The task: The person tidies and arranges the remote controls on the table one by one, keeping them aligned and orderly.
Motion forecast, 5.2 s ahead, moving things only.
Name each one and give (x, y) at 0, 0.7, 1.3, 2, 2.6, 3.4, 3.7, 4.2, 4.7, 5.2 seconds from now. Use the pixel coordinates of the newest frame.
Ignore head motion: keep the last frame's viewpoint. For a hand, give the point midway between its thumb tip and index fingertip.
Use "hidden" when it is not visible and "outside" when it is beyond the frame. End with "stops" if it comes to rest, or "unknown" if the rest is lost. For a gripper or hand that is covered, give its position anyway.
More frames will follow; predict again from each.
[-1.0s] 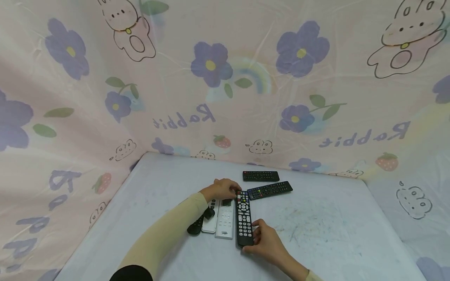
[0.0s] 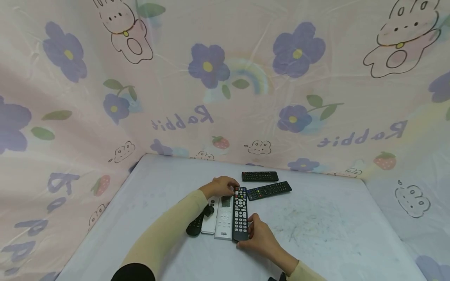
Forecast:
left hand: (239, 191) (239, 191) (247, 191) (253, 193) stops
right hand: (244, 235) (244, 235) (264, 215) (282, 199) (292, 191) stops

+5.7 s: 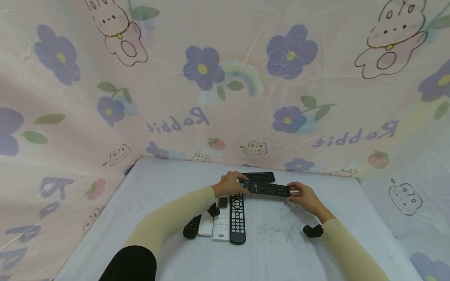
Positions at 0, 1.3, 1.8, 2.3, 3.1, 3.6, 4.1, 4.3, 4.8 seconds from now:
long black remote: (266, 189) (263, 197) (256, 206) (253, 209) (251, 209) stops
left hand: (251, 188) (247, 181) (250, 185) (250, 190) (249, 190) (249, 191) (249, 192) (249, 193) (243, 184)
right hand: (290, 192) (273, 211) (261, 224) (256, 228) (254, 228) (254, 228) (253, 228) (252, 229) (259, 215)

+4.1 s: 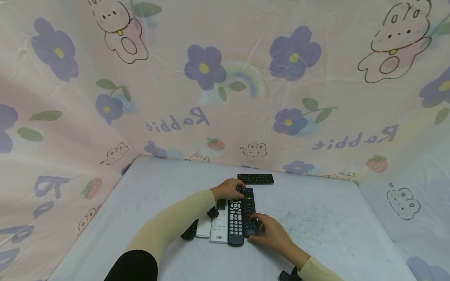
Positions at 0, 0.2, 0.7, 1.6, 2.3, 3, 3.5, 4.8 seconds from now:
short black remote: (255, 179) (255, 179) (255, 179) (255, 179) (255, 179) (258, 179) (262, 181) (265, 206)
left hand: (248, 194) (248, 194) (242, 185) (241, 179) (242, 180) (245, 179) (247, 175) (258, 190)
right hand: (251, 230) (251, 231) (258, 217) (273, 179) (273, 178) (277, 179) (278, 189) (270, 219)

